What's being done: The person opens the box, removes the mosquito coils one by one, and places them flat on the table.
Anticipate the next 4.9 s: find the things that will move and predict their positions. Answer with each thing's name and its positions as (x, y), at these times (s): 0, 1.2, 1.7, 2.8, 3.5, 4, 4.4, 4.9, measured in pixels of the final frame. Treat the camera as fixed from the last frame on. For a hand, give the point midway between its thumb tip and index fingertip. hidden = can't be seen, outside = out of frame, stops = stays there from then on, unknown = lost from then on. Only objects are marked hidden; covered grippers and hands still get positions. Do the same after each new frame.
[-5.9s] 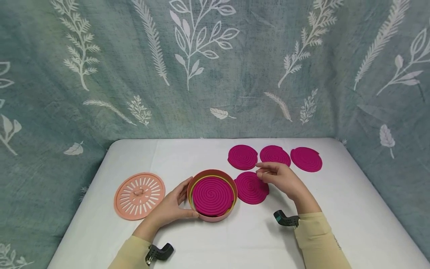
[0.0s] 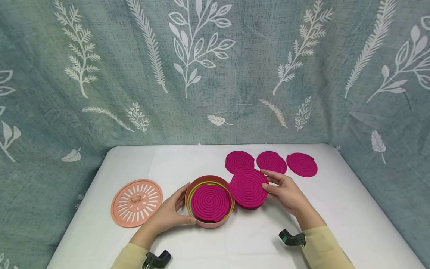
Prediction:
magenta mosquito coil: (249, 188) (282, 191) (286, 191) stops
right hand: (264, 176) (298, 185) (303, 186) (305, 188) (310, 188) (311, 187) (304, 182) (285, 172)

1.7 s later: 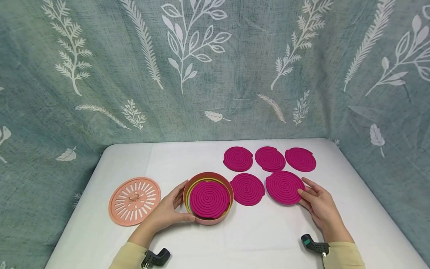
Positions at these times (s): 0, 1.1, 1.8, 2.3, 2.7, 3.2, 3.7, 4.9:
right hand: (302, 182) (303, 183) (309, 183) (310, 182) (302, 177) (284, 167) (259, 165) (215, 174)

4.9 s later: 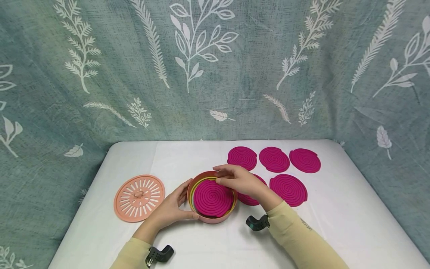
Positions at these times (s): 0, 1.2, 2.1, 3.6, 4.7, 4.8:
magenta mosquito coil: (213, 198) (213, 199) (211, 198) (212, 194) (229, 183) (231, 183)
right hand: (219, 174) (211, 181) (214, 174) (220, 176) (241, 169) (243, 169)

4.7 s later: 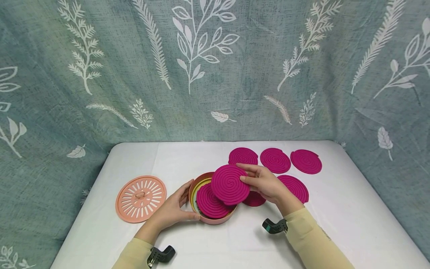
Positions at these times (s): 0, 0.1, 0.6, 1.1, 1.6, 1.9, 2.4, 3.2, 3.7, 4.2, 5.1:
magenta mosquito coil: (230, 184) (233, 184) (245, 183) (258, 183) (276, 183) (286, 185) (298, 185) (314, 184) (329, 188) stops
right hand: (242, 170) (244, 170) (257, 170) (271, 171) (290, 172) (299, 175) (311, 176) (327, 179) (342, 182) (342, 187) (348, 187)

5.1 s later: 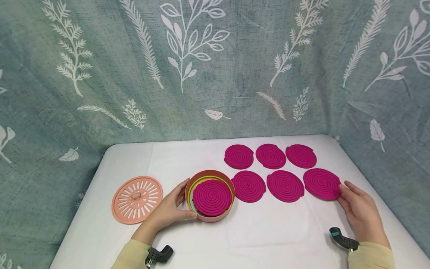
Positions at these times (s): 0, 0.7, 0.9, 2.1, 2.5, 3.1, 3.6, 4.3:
right hand: (342, 181) (347, 183) (347, 183) (335, 168) (300, 158) (256, 156) (239, 158) (218, 168)

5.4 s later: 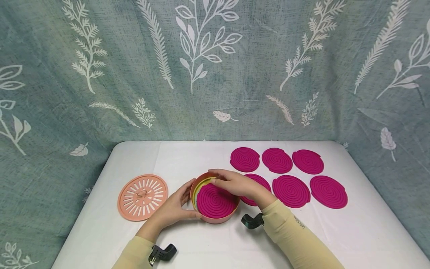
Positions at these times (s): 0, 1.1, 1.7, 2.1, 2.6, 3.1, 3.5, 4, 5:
magenta mosquito coil: (217, 200) (216, 200) (218, 199) (217, 199) (217, 196) (219, 188) (226, 187) (238, 189) (260, 203)
right hand: (215, 175) (219, 170) (221, 180) (223, 183) (224, 180) (230, 174) (238, 173) (250, 176) (272, 190)

